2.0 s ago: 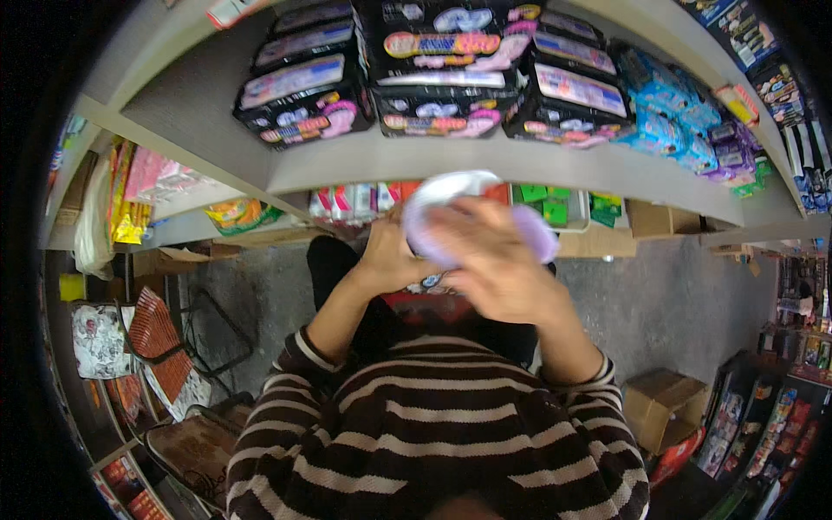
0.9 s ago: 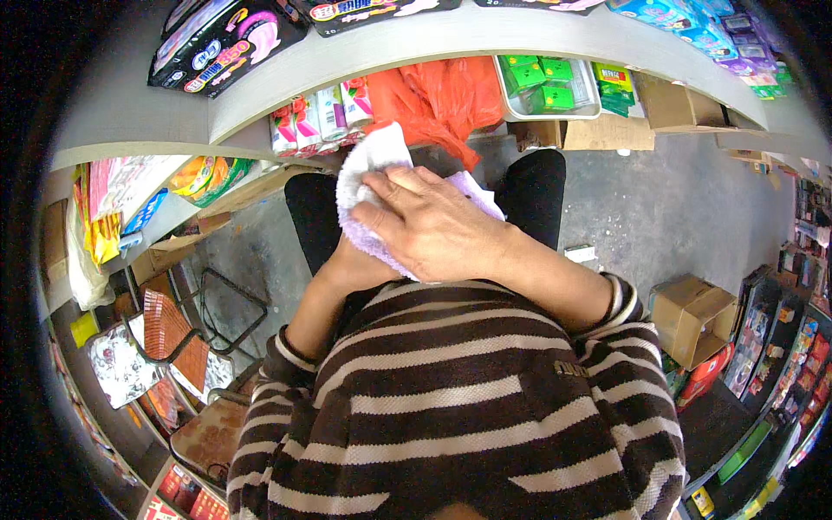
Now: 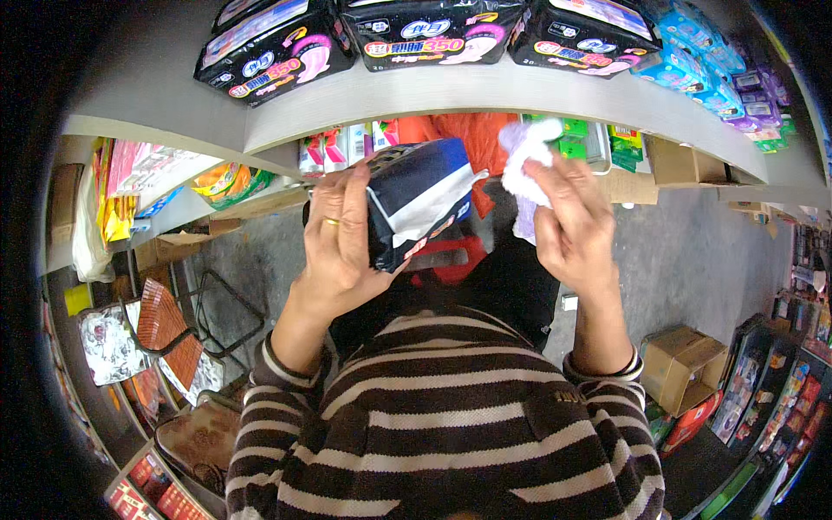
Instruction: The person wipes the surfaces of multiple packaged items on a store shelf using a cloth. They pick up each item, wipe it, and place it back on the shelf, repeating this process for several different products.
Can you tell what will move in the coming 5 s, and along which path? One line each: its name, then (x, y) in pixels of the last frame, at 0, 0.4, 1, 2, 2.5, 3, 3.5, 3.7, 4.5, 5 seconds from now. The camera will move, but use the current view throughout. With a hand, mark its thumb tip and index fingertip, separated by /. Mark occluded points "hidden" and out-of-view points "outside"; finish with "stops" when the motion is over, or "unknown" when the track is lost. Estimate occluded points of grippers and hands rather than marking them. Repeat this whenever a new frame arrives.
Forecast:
white and purple cloth: (526, 172) (504, 180) (450, 201) (480, 201) (462, 198) (489, 294) (554, 236) (479, 210) (506, 214) (528, 222)
black and blue sanitary pad pack: (416, 201) (401, 216) (389, 243) (417, 257) (404, 190) (450, 210) (438, 257) (419, 250) (353, 174) hidden
left hand: (406, 236)/(363, 161) (390, 248)/(350, 173) (355, 228)/(368, 185) (359, 236)/(392, 196) (394, 178)/(389, 152) (386, 215)/(418, 186) (395, 248)/(425, 202) (380, 240)/(401, 177) (266, 212)/(277, 129) unknown
right hand: (542, 201)/(528, 162) (509, 171)/(491, 134) (477, 251)/(466, 195) (507, 243)/(494, 191) (462, 234)/(480, 160) (475, 202)/(464, 183) (522, 282)/(523, 247) (483, 265)/(489, 212) (516, 184)/(496, 163) (551, 232)/(524, 183)

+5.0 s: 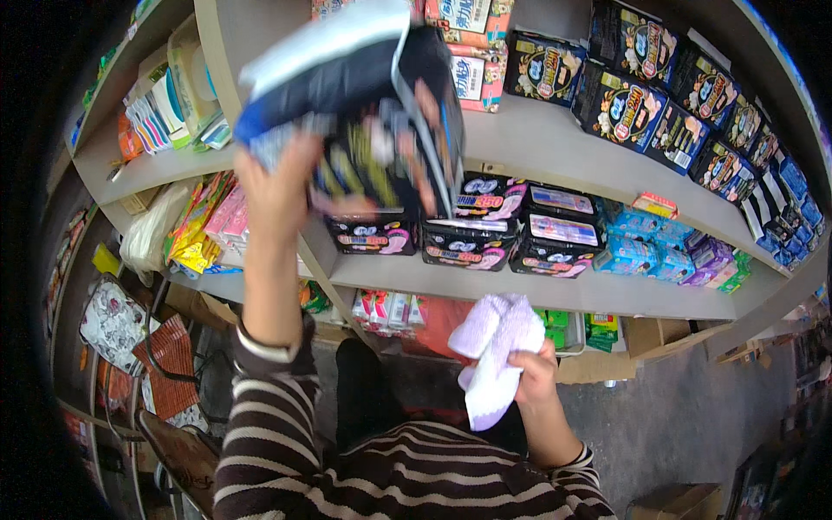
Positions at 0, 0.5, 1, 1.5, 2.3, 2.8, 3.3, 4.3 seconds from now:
white and purple cloth: (497, 354) (517, 362) (529, 366) (531, 369) (635, 265) (657, 156) stops
black and blue sanitary pad pack: (358, 123) (359, 84) (370, 96) stops
left hand: (312, 127)/(302, 103) (339, 79)/(297, 31) (545, 81)/(535, 50) (546, 73)/(523, 42) (558, 60)/(546, 36) (466, 34)/outside (473, 30)/(456, 3) (492, 19)/outside
right hand: (510, 363)/(497, 335) (521, 363)/(517, 350) (531, 370)/(531, 358) (533, 372)/(532, 361) (635, 284)/(631, 272) (506, 87)/(526, 89) (510, 61)/(512, 58) (573, 62)/(567, 57)

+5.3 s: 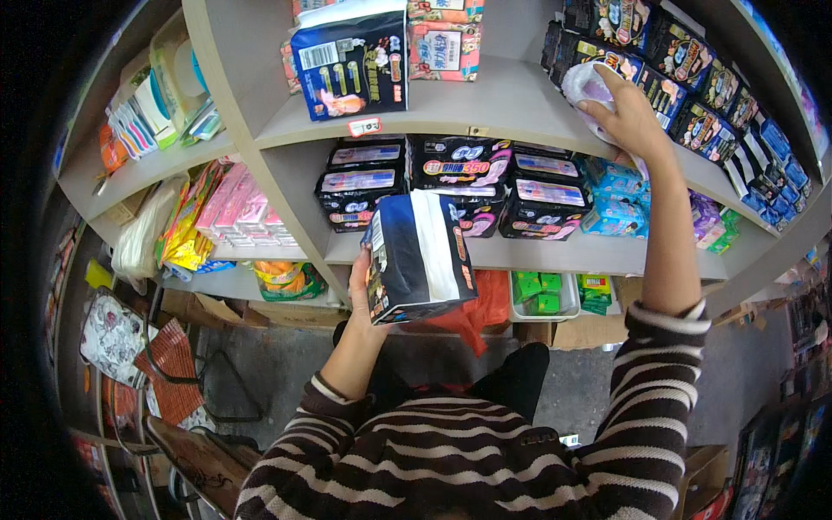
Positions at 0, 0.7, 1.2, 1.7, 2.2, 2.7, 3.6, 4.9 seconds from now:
white and purple cloth: (593, 96) (490, 253) (478, 283) (485, 281) (452, 307) (445, 319) (500, 347) (468, 337)
black and blue sanitary pad pack: (419, 256) (441, 307) (432, 318) (426, 308) (420, 361) (413, 393) (426, 359) (421, 287)
left hand: (356, 249)/(398, 231) (404, 301)/(424, 287) (417, 305)/(422, 294) (390, 283)/(424, 275) (402, 311)/(444, 334) (400, 306)/(439, 317) (409, 306)/(447, 321) (390, 286)/(418, 283)
right hand: (584, 98)/(594, 71) (499, 274)/(493, 252) (467, 302)/(464, 281) (488, 303)/(497, 260) (447, 305)/(441, 298) (470, 354)/(460, 339) (505, 358)/(503, 349) (461, 346)/(453, 314)

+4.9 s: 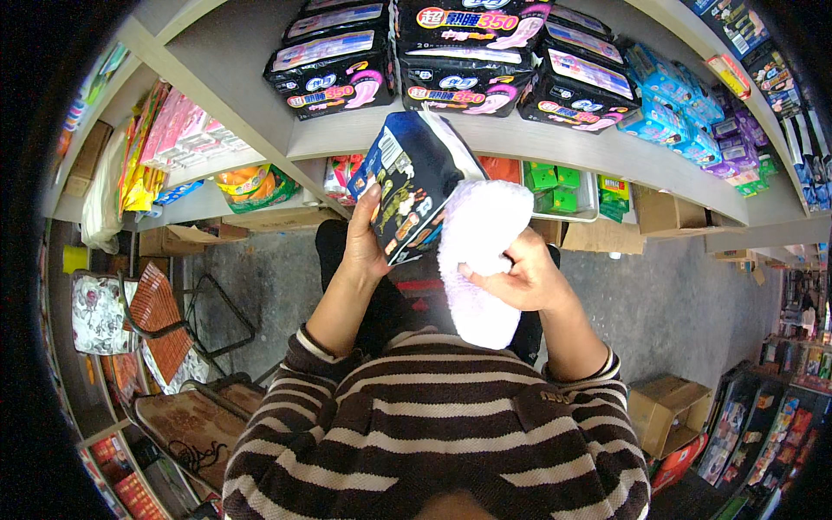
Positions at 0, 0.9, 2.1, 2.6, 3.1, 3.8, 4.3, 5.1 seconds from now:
white and purple cloth: (481, 257) (394, 267) (552, 218) outside outside (715, 28) (702, 50) (670, 8)
black and blue sanitary pad pack: (413, 182) (419, 173) (452, 192) hidden outside stops
left hand: (370, 184)/(410, 175) (363, 175)/(408, 172) (398, 152)/(473, 138) (444, 179)/(483, 192) (422, 233)/(425, 236) (433, 320)/(419, 313) (475, 299)/(465, 295) unknown
right hand: (471, 268)/(461, 225) (414, 289)/(399, 260) (519, 256)/(528, 108) outside outside (698, 19)/(698, 18) (691, 61)/(673, 15) (673, 12)/outside

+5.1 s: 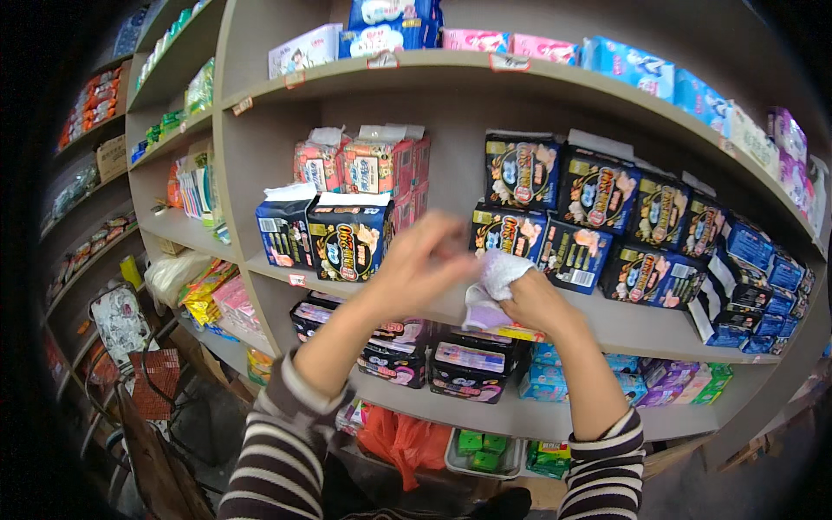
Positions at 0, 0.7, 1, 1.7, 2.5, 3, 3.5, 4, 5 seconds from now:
white and purple cloth: (494, 289) (567, 309) (600, 313) (435, 398) (426, 429) (417, 418) (457, 448) (418, 441) (433, 448)
black and blue sanitary pad pack: (523, 170) (507, 167) (447, 255) (416, 446) (408, 453) (413, 470) (400, 451) (388, 426) (394, 413)
left hand: (465, 277)/(454, 242) (504, 148)/(484, 140) (415, 260)/(413, 232) (413, 458)/(406, 413) (407, 467)/(403, 417) (410, 471)/(414, 432) (378, 436)/(389, 426) (362, 421)/(387, 415) (379, 429)/(372, 405)
right hand: (498, 291)/(486, 270) (564, 306)/(570, 287) (598, 303)/(614, 279) (442, 440)/(437, 417) (431, 464)/(423, 441) (421, 454)/(422, 427) (463, 432)/(451, 429) (399, 465)/(393, 445) (424, 434)/(426, 423)

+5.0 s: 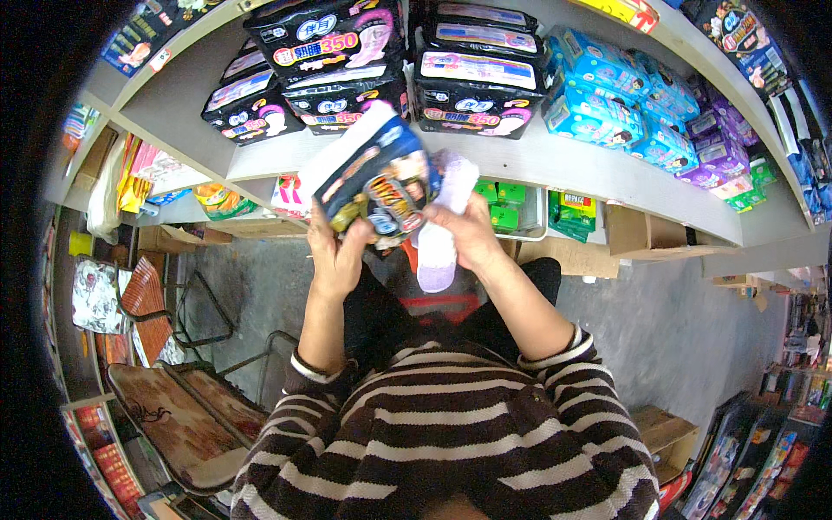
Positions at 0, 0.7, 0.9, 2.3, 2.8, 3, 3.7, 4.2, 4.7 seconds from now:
white and purple cloth: (445, 221) (490, 198) (490, 210) (507, 181) (465, 240) (473, 249) (503, 245) (465, 194) (498, 252)
black and blue sanitary pad pack: (374, 179) (417, 201) (428, 192) (589, 151) stops
black and blue sanitary pad pack: outside outside outside outside outside outside hidden (413, 234) (442, 261)
left hand: (358, 213)/(339, 179) (390, 220)/(400, 185) (419, 227)/(392, 171) (466, 132)/(463, 123) unknown
right hand: (428, 202)/(426, 182) (465, 194)/(464, 183) (462, 222)/(456, 192) (491, 205)/(487, 190) (475, 254)/(468, 236) (479, 261)/(472, 238) (486, 253)/(495, 223) (457, 251)/(456, 220) (483, 235)/(477, 216)

